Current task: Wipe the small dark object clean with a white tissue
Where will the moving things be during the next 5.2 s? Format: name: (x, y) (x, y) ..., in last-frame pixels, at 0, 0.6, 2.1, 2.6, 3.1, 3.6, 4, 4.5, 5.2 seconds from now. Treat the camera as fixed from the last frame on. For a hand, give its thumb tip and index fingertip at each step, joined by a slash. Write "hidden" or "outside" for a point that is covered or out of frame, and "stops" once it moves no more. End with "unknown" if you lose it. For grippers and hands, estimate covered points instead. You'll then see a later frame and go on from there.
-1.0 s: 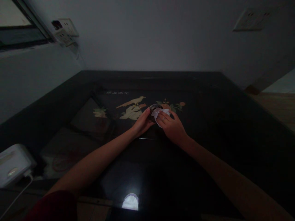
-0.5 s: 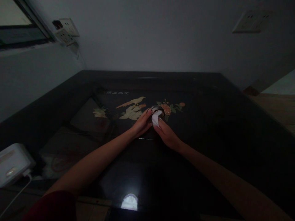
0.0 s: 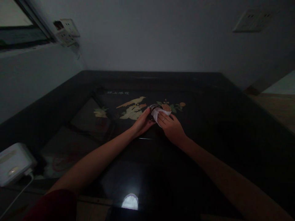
right hand: (161, 123)/(154, 118) (154, 128)/(152, 123) (154, 127)/(150, 123) (162, 122)/(155, 118) (155, 126)/(150, 125) (161, 124)/(153, 119) (160, 124)/(152, 119) (156, 126)/(151, 125) (160, 124)/(153, 120)

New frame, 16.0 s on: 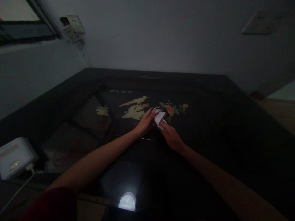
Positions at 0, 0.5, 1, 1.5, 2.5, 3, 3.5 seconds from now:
small round dark glass dish: (159, 114) (158, 113) (158, 112) (159, 112) (155, 111) (154, 110) (156, 115)
white tissue: (159, 119) (159, 117) (159, 118) (158, 117) (157, 115) (156, 116) (166, 110)
left hand: (155, 111)/(159, 110) (150, 106)/(158, 110) (150, 106)/(159, 108) (151, 108)/(158, 109) (145, 106)/(158, 106) (146, 106)/(159, 107) (151, 108)/(161, 109)
right hand: (160, 129)/(152, 121) (162, 127)/(153, 122) (161, 129)/(153, 122) (160, 128)/(154, 121) (164, 126)/(153, 117) (164, 126)/(154, 116) (167, 123)/(161, 109)

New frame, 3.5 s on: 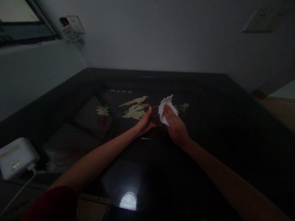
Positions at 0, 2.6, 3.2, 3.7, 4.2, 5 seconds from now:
small round dark glass dish: (157, 115) hidden (162, 111) (160, 112) (159, 112) (149, 110)
white tissue: (167, 109) (152, 122) (152, 119) (163, 109) (172, 106) (165, 120)
right hand: (167, 122)/(162, 108) (158, 132)/(151, 123) (159, 130)/(150, 119) (163, 124)/(159, 110) (170, 118)/(164, 114) (167, 119)/(166, 112)

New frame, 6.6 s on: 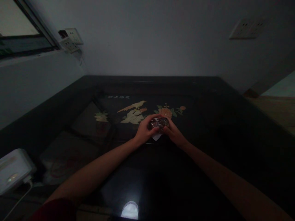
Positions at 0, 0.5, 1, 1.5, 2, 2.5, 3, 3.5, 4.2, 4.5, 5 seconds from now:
small round dark glass dish: (159, 123) (169, 119) (172, 115) (172, 116) (166, 119) (168, 121) (167, 123) (165, 124) (165, 125) (165, 124) (164, 127)
white tissue: (157, 134) (157, 134) (161, 130) (156, 116) (162, 121) (164, 121) (162, 124) (160, 123) (158, 123) (159, 125) (160, 125)
left hand: (160, 127)/(160, 116) (154, 116)/(156, 113) (155, 128)/(154, 121) (150, 114)/(151, 113) (161, 122)/(162, 114) (161, 122)/(163, 112) (162, 127)/(161, 113) (158, 126)/(161, 112) (160, 130)/(159, 113) (161, 129)/(160, 115) (162, 131)/(160, 116)
right hand: (164, 126)/(159, 115) (176, 117)/(170, 113) (180, 112)/(176, 112) (174, 118)/(175, 112) (173, 118)/(166, 115) (172, 119)/(163, 115) (165, 122)/(159, 119) (164, 123)/(158, 121) (165, 126)/(159, 121) (163, 127)/(159, 119) (164, 125)/(157, 122)

